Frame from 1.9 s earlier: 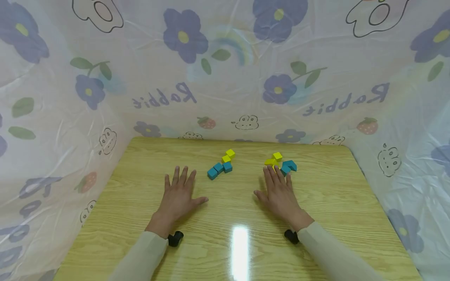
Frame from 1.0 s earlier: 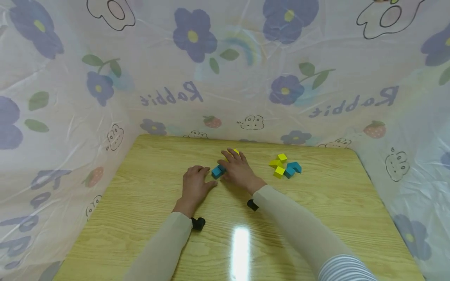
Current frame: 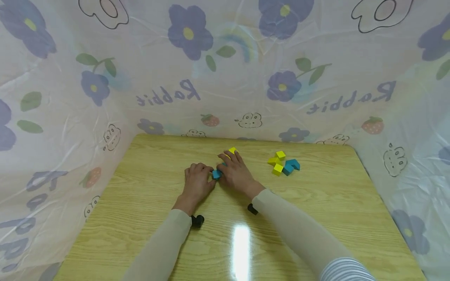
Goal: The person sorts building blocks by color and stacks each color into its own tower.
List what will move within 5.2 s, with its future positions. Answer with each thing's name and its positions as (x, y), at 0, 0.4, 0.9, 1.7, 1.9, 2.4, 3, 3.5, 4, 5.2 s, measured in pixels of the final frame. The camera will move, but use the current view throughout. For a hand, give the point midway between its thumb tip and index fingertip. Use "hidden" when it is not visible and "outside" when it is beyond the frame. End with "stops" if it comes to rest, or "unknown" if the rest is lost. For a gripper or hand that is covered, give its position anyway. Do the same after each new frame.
blue cube block: (216, 175) (221, 185) (225, 196) stops
left hand: (216, 176) (220, 186) (224, 198) stops
right hand: (221, 174) (228, 185) (232, 198) (231, 197) (231, 196) (237, 191) (246, 169) (241, 167) (241, 166) (237, 168)

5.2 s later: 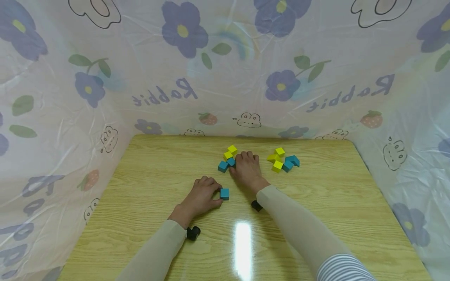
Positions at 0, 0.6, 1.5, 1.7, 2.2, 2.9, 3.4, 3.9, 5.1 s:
blue cube block: (231, 162) (241, 163) (246, 167) (247, 172) (241, 187) (233, 194) stops
right hand: (237, 166) (246, 165) (252, 169) (252, 173) (247, 189) (239, 196) (239, 196) (238, 196) (232, 167)

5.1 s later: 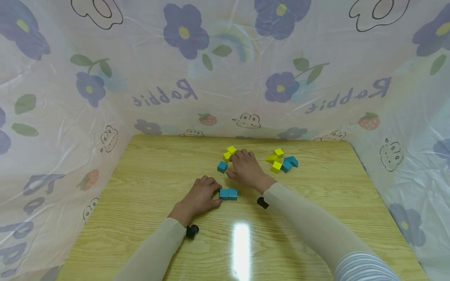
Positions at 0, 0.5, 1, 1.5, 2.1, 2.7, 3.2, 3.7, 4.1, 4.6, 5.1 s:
blue cube block: (222, 167) (222, 167) (222, 167) (224, 167) (235, 171) (226, 187) stops
right hand: (231, 167) (228, 168) (227, 169) (230, 169) (241, 172) (231, 190) (230, 191) (230, 192) (230, 192) (230, 192) (261, 174)

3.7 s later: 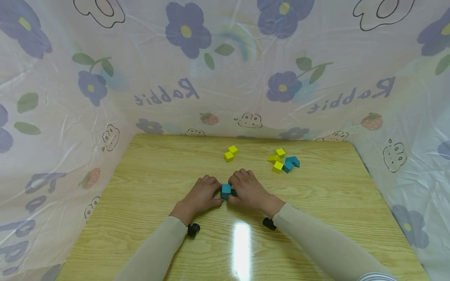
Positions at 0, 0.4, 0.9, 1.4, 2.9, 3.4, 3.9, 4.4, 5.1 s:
blue cube block: (288, 167) (288, 167) (288, 167) (288, 167) (289, 166) (281, 165) (247, 184) (236, 190) (235, 190)
right hand: (231, 192) (232, 192) (231, 192) (262, 174) (295, 168) (287, 168) (252, 186) (241, 192) (239, 192)

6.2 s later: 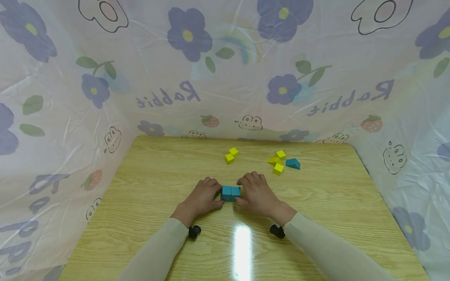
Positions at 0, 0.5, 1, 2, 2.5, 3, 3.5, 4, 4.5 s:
blue triangular block: (293, 164) (293, 164) (293, 164) (292, 163) (295, 161) (279, 157) (242, 175) (231, 185) (229, 188)
right hand: (239, 193) (272, 170) (300, 160) (298, 164) (302, 162) (285, 160) (248, 177) (236, 187) (236, 190)

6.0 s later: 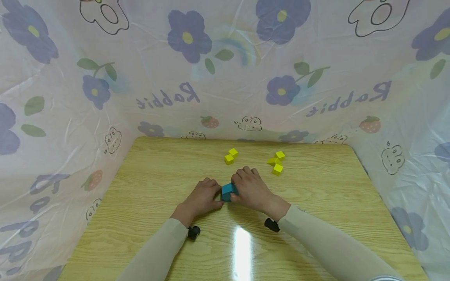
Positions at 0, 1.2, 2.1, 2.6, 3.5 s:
left hand: (225, 199) (225, 198) (222, 200) (214, 197) (218, 169)
right hand: (236, 190) (235, 187) (257, 177) (267, 174) (261, 160)

